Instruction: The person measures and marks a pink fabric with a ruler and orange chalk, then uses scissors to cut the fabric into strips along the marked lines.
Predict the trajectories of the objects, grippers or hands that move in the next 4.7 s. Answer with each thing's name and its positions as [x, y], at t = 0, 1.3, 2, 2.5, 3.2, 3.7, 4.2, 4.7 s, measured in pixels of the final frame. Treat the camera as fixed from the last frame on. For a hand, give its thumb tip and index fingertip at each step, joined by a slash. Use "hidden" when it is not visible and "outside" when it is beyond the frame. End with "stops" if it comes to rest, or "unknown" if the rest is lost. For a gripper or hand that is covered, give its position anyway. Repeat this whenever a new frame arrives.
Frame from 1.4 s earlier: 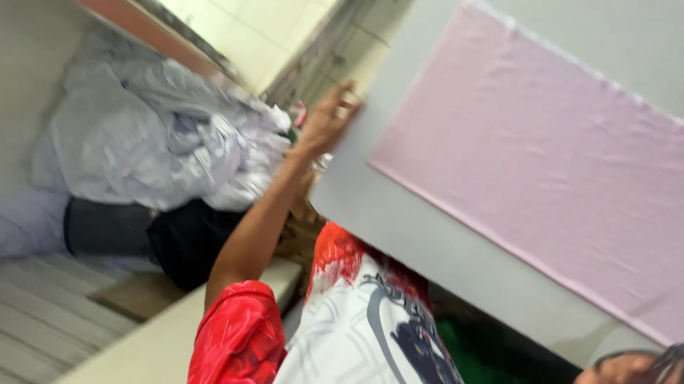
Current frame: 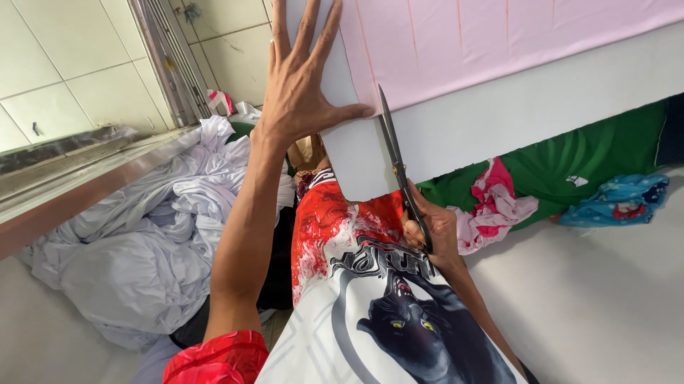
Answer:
black tailor's scissors: [399, 169] [391, 142] [386, 119] [381, 101] [380, 85] [370, 62] [364, 41] [359, 12]
left hand: [381, 111]/[338, 6] [377, 107]/[335, 1] [375, 106]/outside [374, 105]/outside [373, 104]/outside [370, 104]/outside stops
right hand: [409, 212]/[408, 181] [395, 194]/[399, 158] [389, 177]/[396, 137] [390, 155]/[392, 119] [389, 147]/[388, 102] [379, 124]/[381, 80] [374, 97]/[377, 61] [370, 70]/[372, 34]

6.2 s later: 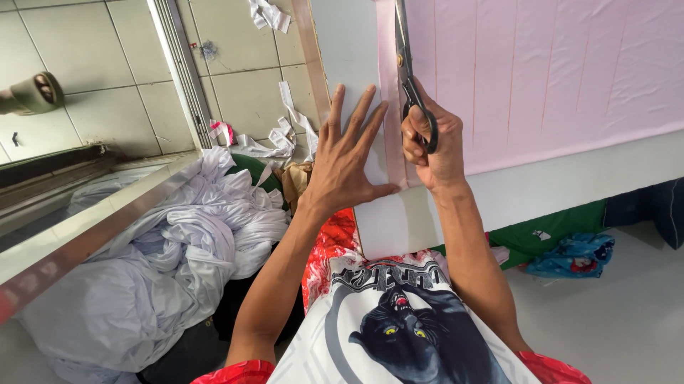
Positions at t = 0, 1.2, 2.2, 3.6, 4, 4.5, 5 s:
black tailor's scissors: [404, 62] [405, 37] [458, 252] [453, 213] [453, 198] [453, 180] [454, 158]
left hand: [394, 192]/[388, 102] [403, 190]/[388, 106] [425, 167]/[405, 105] [428, 187]/[411, 105] stops
right hand: [411, 106]/[410, 80] [407, 78]/[406, 46] [469, 307]/[462, 264] [456, 260]/[456, 226] [453, 244]/[456, 214] [454, 226]/[457, 195] [459, 207]/[456, 173]

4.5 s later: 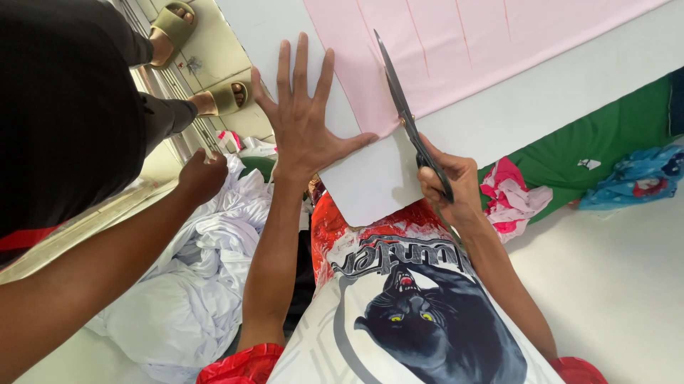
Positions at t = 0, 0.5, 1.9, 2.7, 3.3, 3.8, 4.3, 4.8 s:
black tailor's scissors: [409, 122] [400, 97] [374, 27] outside outside outside outside [478, 171]
bunch of pink fabric strips: hidden hidden [320, 16] [320, 16] [320, 16] [320, 16] [300, 47] [329, 100]
left hand: [384, 133]/[332, 50] [381, 131]/[330, 48] [377, 123]/[328, 44] [377, 126]/[327, 46] [377, 126]/[326, 46] [375, 129]/[327, 46] [311, 117]/[313, 123] [385, 79]/[345, 41]
right hand: [420, 171]/[420, 137] [415, 148]/[411, 113] [390, 83]/[385, 47] [373, 42]/[368, 0] [356, 18]/outside [346, 5]/outside outside [482, 224]/[485, 186]

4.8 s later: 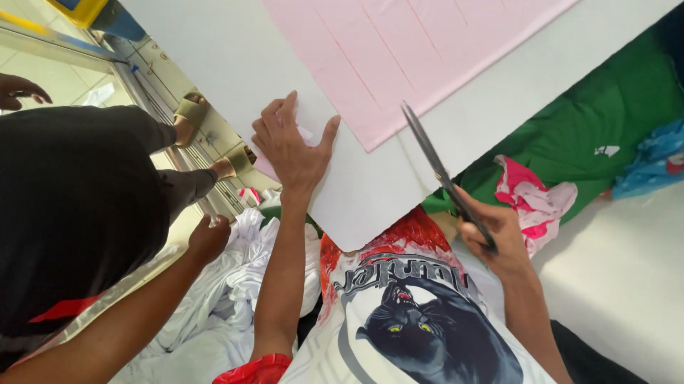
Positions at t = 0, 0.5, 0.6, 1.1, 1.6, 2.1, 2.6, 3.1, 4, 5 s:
black tailor's scissors: [444, 177] [441, 183] [438, 177] [426, 168] [419, 155] [409, 140] [399, 124] [384, 105] [360, 72] [337, 34]
bunch of pink fabric strips: [280, 144] [290, 144] [290, 144] [293, 136] [290, 133] [287, 129] [283, 130] [277, 130] [269, 127] [262, 133]
left hand: [336, 117]/[295, 96] [381, 146]/[327, 89] [380, 145]/[328, 88] [382, 143]/[326, 85] [382, 143]/[324, 84] stops
right hand: [458, 226]/[455, 190] [461, 226]/[452, 193] [461, 219]/[446, 188] [444, 209]/[439, 178] [437, 196]/[430, 165] [428, 181]/[421, 152] [417, 163]/[410, 136] [408, 145]/[398, 113] [386, 121]/[375, 82] [365, 77]/[351, 42]

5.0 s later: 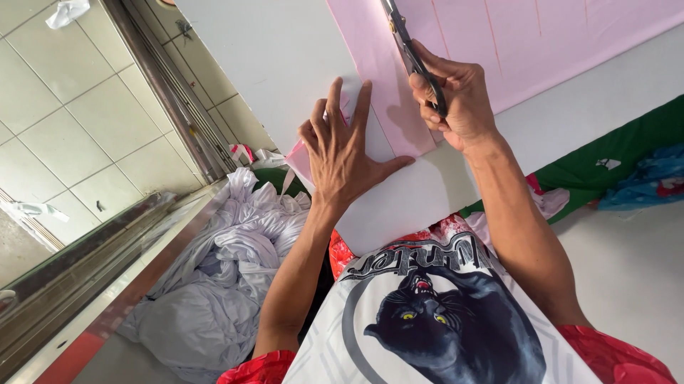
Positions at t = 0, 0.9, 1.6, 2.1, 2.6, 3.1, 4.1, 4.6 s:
black tailor's scissors: [400, 28] [399, 26] [503, 213] [493, 177] [493, 169] [491, 170] [480, 134] [475, 114]
bunch of pink fabric strips: [306, 149] [306, 153] [351, 137] [371, 118] [376, 112] [375, 110] [366, 109] [361, 109]
left hand: [416, 161]/[368, 86] [415, 158]/[367, 88] [341, 109]/[318, 120] [464, 130]/[431, 61] [466, 133]/[430, 61] [467, 134]/[427, 60] stops
right hand: [420, 85]/[413, 41] [388, 47]/[391, 5] [506, 265]/[512, 230] [505, 226]/[502, 189] [504, 215]/[505, 181] [504, 220]/[504, 182] [494, 193]/[496, 152] [485, 171]/[486, 131]

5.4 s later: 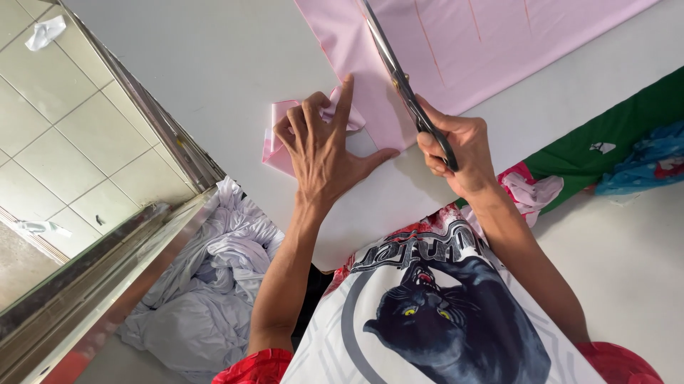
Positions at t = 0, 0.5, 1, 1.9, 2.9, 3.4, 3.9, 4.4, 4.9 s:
black tailor's scissors: [401, 82] [390, 55] [377, 35] [373, 19] outside [351, 27] [480, 204] [493, 181] [479, 159]
bunch of pink fabric strips: [292, 132] [289, 132] [286, 134] [285, 133] [287, 140] [285, 164] [292, 175] [318, 156] [326, 148]
left hand: [401, 153]/[349, 82] [400, 151]/[348, 81] [399, 153]/[346, 83] [398, 153]/[346, 84] [397, 158]/[347, 92] [356, 149]/[340, 149] [313, 142]/[305, 122] [435, 135]/[388, 68] [442, 131]/[401, 64]
right hand: [422, 134]/[414, 95] [412, 106]/[404, 69] [397, 86]/[392, 48] [376, 50]/outside [367, 10]/outside [353, 30]/[326, 6] [484, 254]/[491, 219] [505, 226]/[503, 190] [495, 206]/[492, 171]

